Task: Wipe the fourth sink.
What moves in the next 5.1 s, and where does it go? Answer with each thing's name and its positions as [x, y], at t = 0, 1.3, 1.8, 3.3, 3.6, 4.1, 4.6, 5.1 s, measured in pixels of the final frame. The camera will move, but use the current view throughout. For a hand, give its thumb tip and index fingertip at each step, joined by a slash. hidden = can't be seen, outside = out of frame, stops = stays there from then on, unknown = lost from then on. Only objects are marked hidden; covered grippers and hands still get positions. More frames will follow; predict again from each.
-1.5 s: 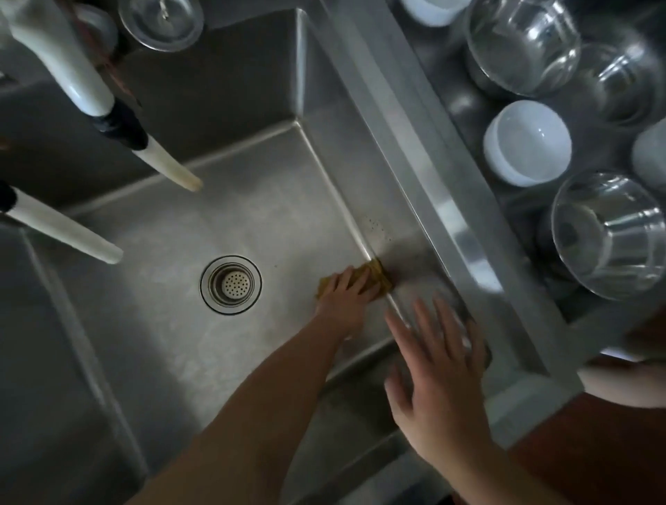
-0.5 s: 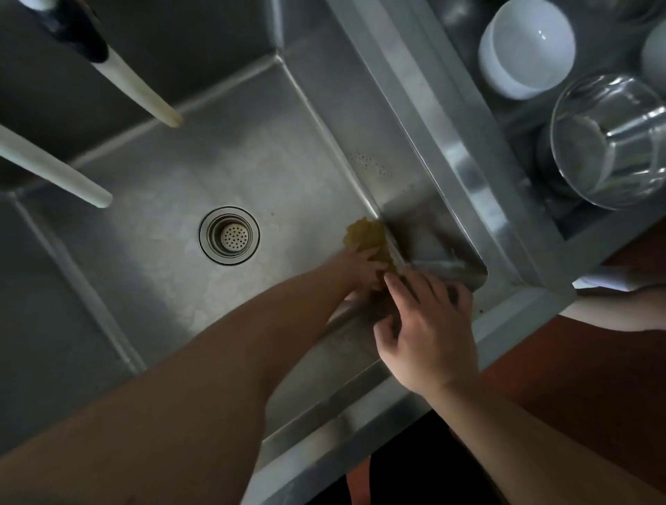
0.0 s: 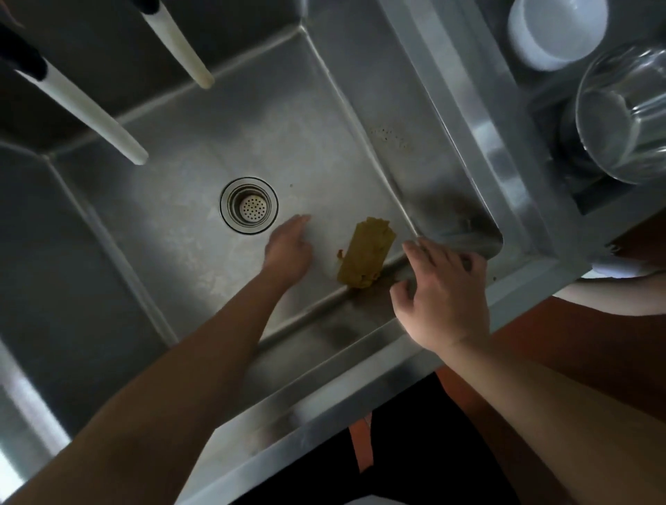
yellow rag: [366, 253] [283, 203] [253, 149] [217, 288] [216, 256] [184, 226] [200, 214] [226, 217]
left hand: [305, 244]/[308, 217] [272, 236]/[291, 210] [241, 183]/[243, 151] [214, 282]/[204, 262] [226, 262]/[223, 246] [216, 224]/[225, 220] [227, 218]/[227, 204] [255, 222]/[249, 214]
right hand: [405, 282]/[409, 252] [404, 282]/[415, 246] [405, 282]/[412, 251] [363, 295]/[364, 250] [242, 272]/[247, 235] [227, 231]/[212, 206] [238, 223]/[229, 205] [269, 203]/[261, 213]

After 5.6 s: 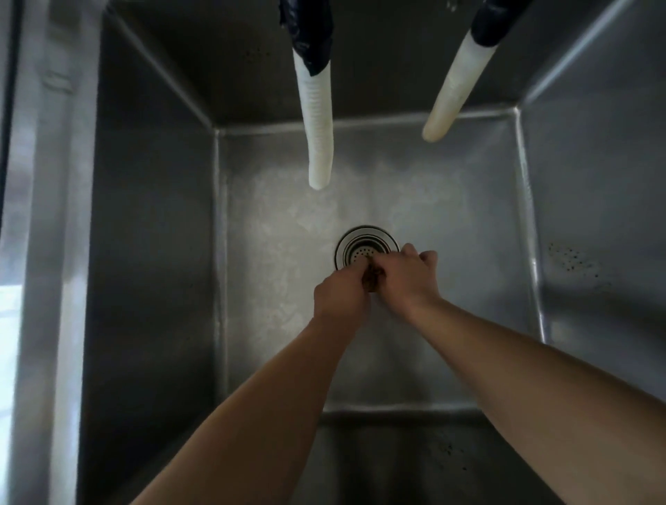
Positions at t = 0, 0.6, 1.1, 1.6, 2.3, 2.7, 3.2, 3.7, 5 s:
yellow rag: [370, 277] [369, 274] [414, 300] [391, 292] [548, 264] [570, 274] [617, 280] outside [422, 434]
left hand: [364, 280]/[371, 265] [359, 277]/[365, 262] [407, 309]/[390, 284] [403, 307]/[393, 279] [545, 240]/[542, 258] [571, 220]/[574, 247] [626, 241]/[640, 267] outside [431, 426]/[454, 429]
right hand: [386, 271]/[374, 274] [384, 266]/[372, 263] [448, 298]/[439, 298] [630, 318]/[619, 282] outside outside outside outside [608, 504]/outside

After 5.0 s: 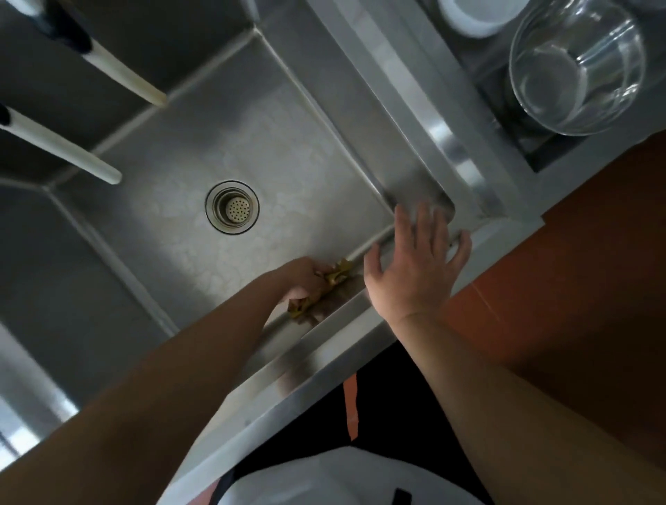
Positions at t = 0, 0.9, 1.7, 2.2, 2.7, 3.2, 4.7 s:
yellow rag: [321, 288] [225, 310] [230, 227] [262, 323] [258, 342] [209, 343] [72, 239]
left hand: [320, 280]/[340, 273] [216, 306]/[218, 286] [179, 438]/[138, 477] [168, 437]/[136, 480] [165, 440]/[129, 477] [170, 437]/[131, 474] [56, 429]/[10, 421]
right hand: [378, 245]/[404, 208] [241, 340]/[244, 266] [259, 225]/[246, 224] [276, 313]/[273, 314] [268, 330]/[254, 352] [224, 333]/[224, 331] [73, 237]/[54, 234]

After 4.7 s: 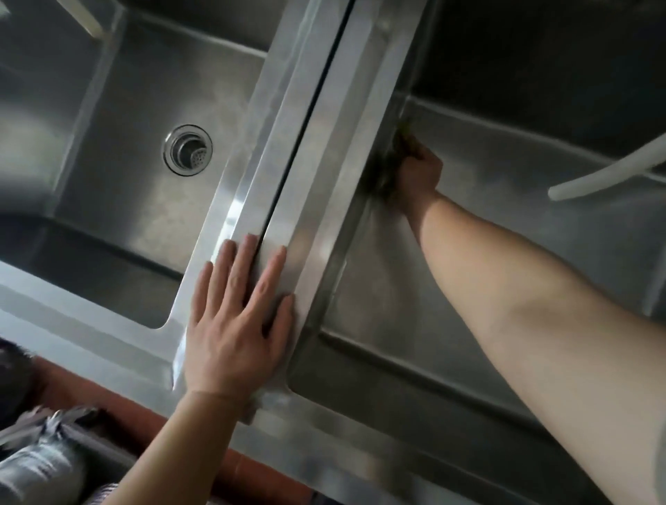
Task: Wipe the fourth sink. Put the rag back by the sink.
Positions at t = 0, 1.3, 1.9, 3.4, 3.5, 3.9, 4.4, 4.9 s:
yellow rag: [396, 154] [417, 152] [399, 132] hidden [324, 314] [317, 343] outside hidden
left hand: [284, 294]/[272, 249] [282, 291]/[273, 249] [281, 290]/[274, 250] [280, 288]/[274, 249] [279, 289]/[274, 250] [282, 293]/[277, 251] [287, 310]/[294, 265] unknown
right hand: [398, 153]/[396, 139] [429, 128]/[424, 123] [400, 105]/[394, 104] unknown

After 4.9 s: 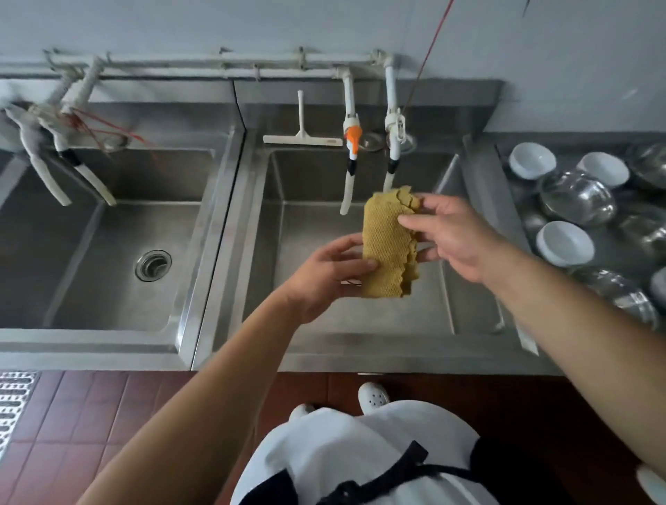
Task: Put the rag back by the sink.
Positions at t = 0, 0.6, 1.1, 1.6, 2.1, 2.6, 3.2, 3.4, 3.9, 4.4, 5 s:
yellow rag: [389, 243] [427, 285] [289, 314] outside outside outside outside outside outside outside outside
left hand: [371, 270]/[379, 250] [417, 271]/[416, 266] [281, 319]/[270, 285] outside outside outside outside outside outside outside outside
right hand: [397, 221]/[385, 208] [437, 278]/[430, 249] [297, 298]/[286, 296] outside outside outside outside outside outside outside outside

